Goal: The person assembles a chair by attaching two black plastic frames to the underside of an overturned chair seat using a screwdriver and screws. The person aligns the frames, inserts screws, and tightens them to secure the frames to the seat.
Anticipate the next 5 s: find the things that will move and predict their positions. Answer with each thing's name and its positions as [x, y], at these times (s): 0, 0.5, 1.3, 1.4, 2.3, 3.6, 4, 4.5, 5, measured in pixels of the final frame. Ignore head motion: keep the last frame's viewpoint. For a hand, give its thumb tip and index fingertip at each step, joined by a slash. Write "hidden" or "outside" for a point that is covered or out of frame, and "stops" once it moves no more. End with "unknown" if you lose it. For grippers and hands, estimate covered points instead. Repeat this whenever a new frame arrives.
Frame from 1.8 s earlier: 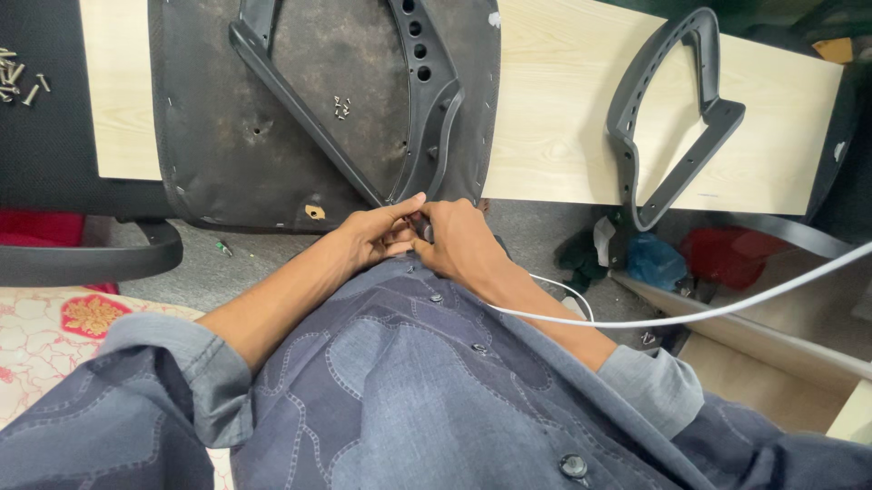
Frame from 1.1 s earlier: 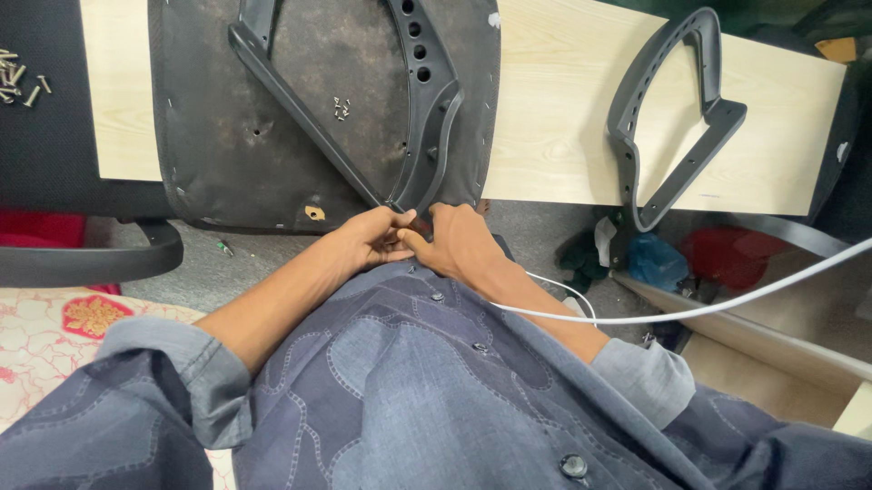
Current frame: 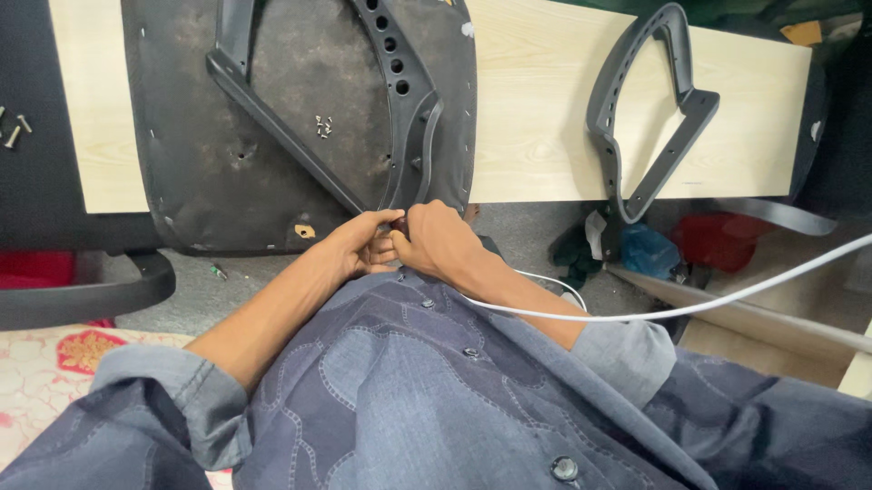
black plastic armrest frame: [334, 84] [331, 82] [329, 77] [331, 77] [326, 75] [319, 72] [323, 72] [320, 73] [326, 69]
right hand: [396, 231]/[421, 234] [394, 227]/[419, 240] [389, 223]/[419, 233] [393, 230]/[420, 231] [397, 236]/[415, 234] [386, 215]/[421, 246] [396, 232]/[416, 232] [397, 215]/[418, 245] [400, 232]/[421, 237]

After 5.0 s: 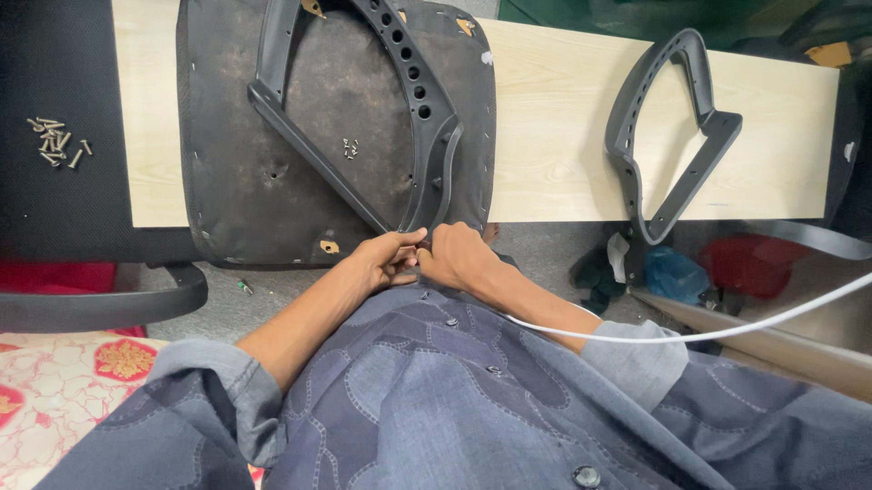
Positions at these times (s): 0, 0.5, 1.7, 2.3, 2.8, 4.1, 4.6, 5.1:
right hand: [424, 252]/[444, 256] [417, 244]/[444, 276] [423, 263]/[441, 258] [425, 237]/[438, 265] [424, 247]/[449, 273] [418, 251]/[436, 277] [414, 243]/[433, 280] [414, 257]/[434, 269]

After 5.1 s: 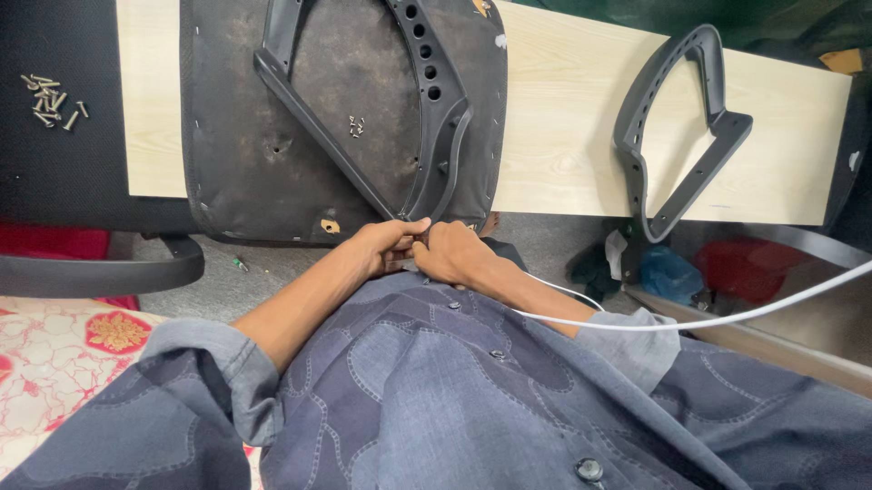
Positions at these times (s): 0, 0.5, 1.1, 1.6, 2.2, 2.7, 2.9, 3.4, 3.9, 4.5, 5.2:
right hand: [419, 244]/[437, 257] [419, 250]/[451, 253] [436, 231]/[440, 263] [429, 252]/[452, 250] [434, 231]/[437, 256] [420, 251]/[444, 249] [424, 252]/[440, 256] [431, 228]/[437, 259] [429, 251]/[445, 252] [429, 228]/[433, 256] [430, 240]/[445, 272]

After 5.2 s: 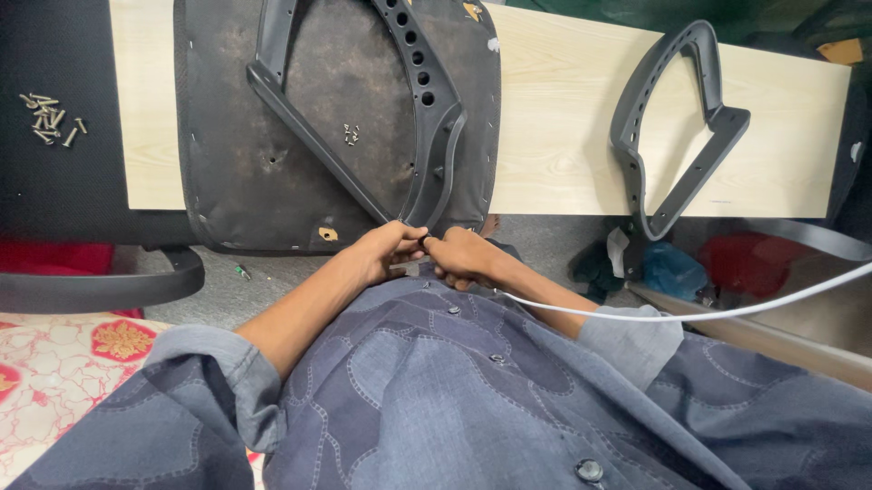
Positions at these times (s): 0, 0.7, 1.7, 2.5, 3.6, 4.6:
black plastic armrest frame: [360, 88] [363, 90] [361, 91] [364, 101] [376, 112] [376, 112]
screwdriver with red and black handle: [425, 244] [430, 245] [427, 243] [447, 240] [469, 212] [439, 176]
left hand: [426, 232]/[425, 240] [430, 232]/[423, 241] [432, 231]/[422, 241] [379, 192]/[382, 191] [368, 170]/[370, 163] [371, 168]/[373, 160]
right hand: [429, 240]/[445, 272] [423, 256]/[451, 269] [417, 249]/[440, 272] [449, 227]/[435, 251] [473, 218]/[463, 238] [449, 213]/[460, 207]

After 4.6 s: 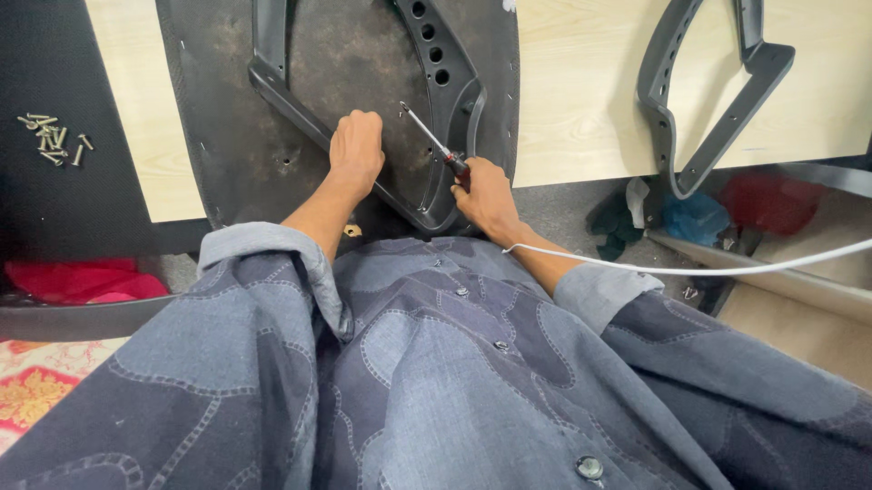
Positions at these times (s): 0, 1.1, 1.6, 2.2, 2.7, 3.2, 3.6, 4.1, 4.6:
black plastic armrest frame: [371, 82] [368, 109] [401, 110] [433, 110] stops
screwdriver with red and black handle: [441, 148] [471, 105] [421, 151] [444, 170] [496, 180] [502, 180] [500, 180] [501, 176] [482, 172]
left hand: [369, 145]/[371, 137] [325, 184]/[300, 178] [395, 194]/[392, 197] [394, 172]/[377, 141] [380, 155]/[379, 158] [397, 156]/[402, 148] [390, 170]/[400, 145] [399, 169]/[396, 153] [406, 163]/[394, 166]
right hand: [454, 186]/[465, 179] [510, 130]/[501, 118] [463, 175]/[449, 159] [462, 200]/[469, 193] [505, 213]/[512, 210] [511, 212]/[517, 208] [509, 213]/[514, 208] [508, 209]/[518, 204] [486, 189]/[496, 196]

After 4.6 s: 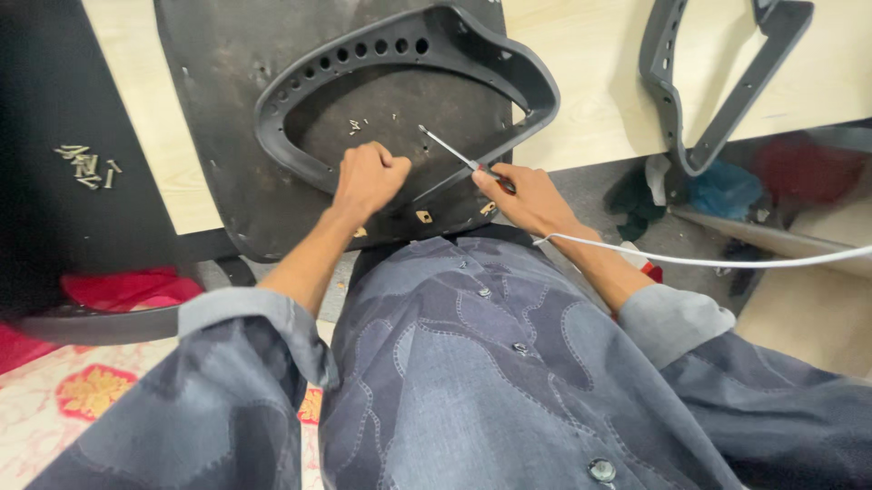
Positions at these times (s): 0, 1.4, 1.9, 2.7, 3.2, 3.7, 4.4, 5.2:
screwdriver with red and black handle: [471, 163] [454, 194] [465, 190] [418, 182] [412, 181] [417, 185] [426, 180] [416, 165]
small metal screw: hidden [378, 171] [374, 164] [347, 170] [336, 172] [342, 181] [346, 171] [367, 172]
left hand: [396, 159]/[386, 164] [386, 185]/[374, 170] [371, 169]/[376, 160] [338, 176]/[339, 156] [327, 175]/[327, 155] [326, 179]/[334, 160] [267, 156]/[314, 142] [286, 171]/[315, 165]
right hand: [476, 181]/[490, 187] [463, 217]/[470, 191] [474, 216]/[482, 195] [436, 211]/[440, 179] [429, 206]/[430, 173] [434, 212]/[439, 176] [443, 207]/[450, 175] [436, 177]/[429, 153]

